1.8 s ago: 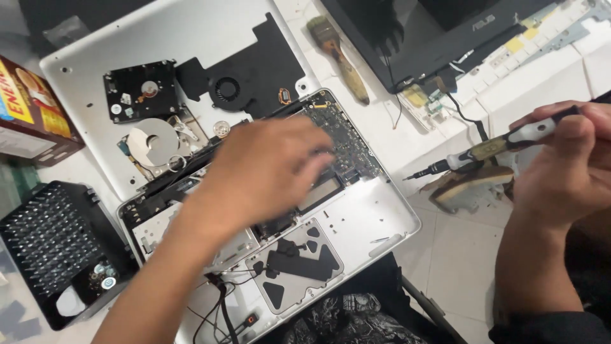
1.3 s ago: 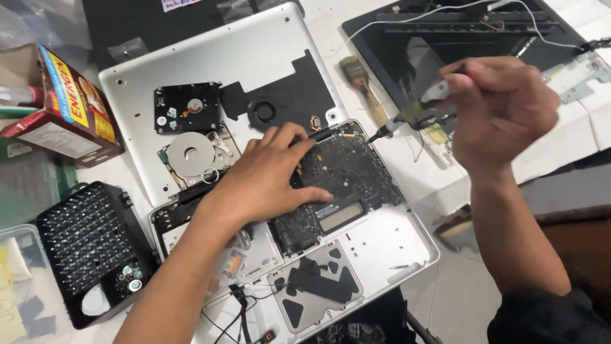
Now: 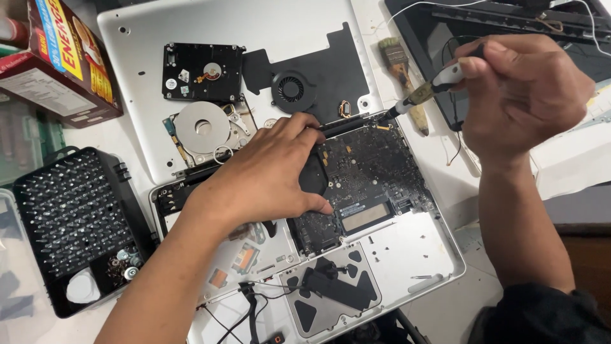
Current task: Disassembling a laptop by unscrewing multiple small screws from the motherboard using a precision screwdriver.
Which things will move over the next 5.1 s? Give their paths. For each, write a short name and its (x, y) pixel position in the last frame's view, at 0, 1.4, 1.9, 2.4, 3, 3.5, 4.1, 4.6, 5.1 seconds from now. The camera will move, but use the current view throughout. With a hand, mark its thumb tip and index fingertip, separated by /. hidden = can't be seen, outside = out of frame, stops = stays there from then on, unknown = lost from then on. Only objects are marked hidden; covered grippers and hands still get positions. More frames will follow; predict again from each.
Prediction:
precision screwdriver with white, black and yellowish handle: (427, 90) (411, 83) (424, 79) (421, 88) (428, 82) (424, 93) stops
left hand: (334, 213)/(319, 141) (330, 216)/(319, 138) (338, 203)/(325, 132) (412, 102)/(449, 40) (428, 111)/(413, 98) (424, 115)/(404, 97) (415, 121)/(437, 51) (424, 126)/(434, 92) (421, 124)/(428, 51)
right hand: (474, 55)/(493, 65) (399, 59)/(451, 52) (443, 31)/(472, 40) (448, 43)/(454, 46) (455, 40)/(455, 45) (463, 47)/(463, 48) (460, 57)/(459, 53) (464, 53)/(464, 53) (456, 60)/(458, 57)

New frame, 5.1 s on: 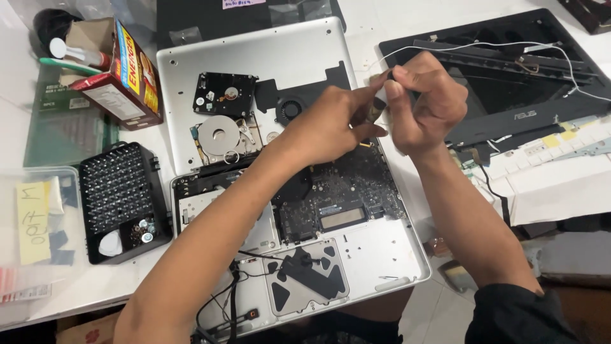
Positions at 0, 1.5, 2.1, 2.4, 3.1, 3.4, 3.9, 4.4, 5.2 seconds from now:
left hand: (381, 133)/(389, 77) (375, 132)/(384, 110) (379, 132)/(391, 79) (375, 134)/(386, 120) (376, 133)/(384, 120) (376, 134)/(383, 119) (376, 135)/(371, 134) (375, 123)/(368, 117) (382, 130)/(390, 92)
right hand: (393, 80)/(396, 78) (389, 78)/(391, 76) (395, 84)/(401, 77) (396, 84)/(400, 78) (397, 76)/(403, 72) (394, 74)/(402, 78) (383, 71)/(392, 77) (370, 66)/(379, 72) (393, 64)/(403, 70)

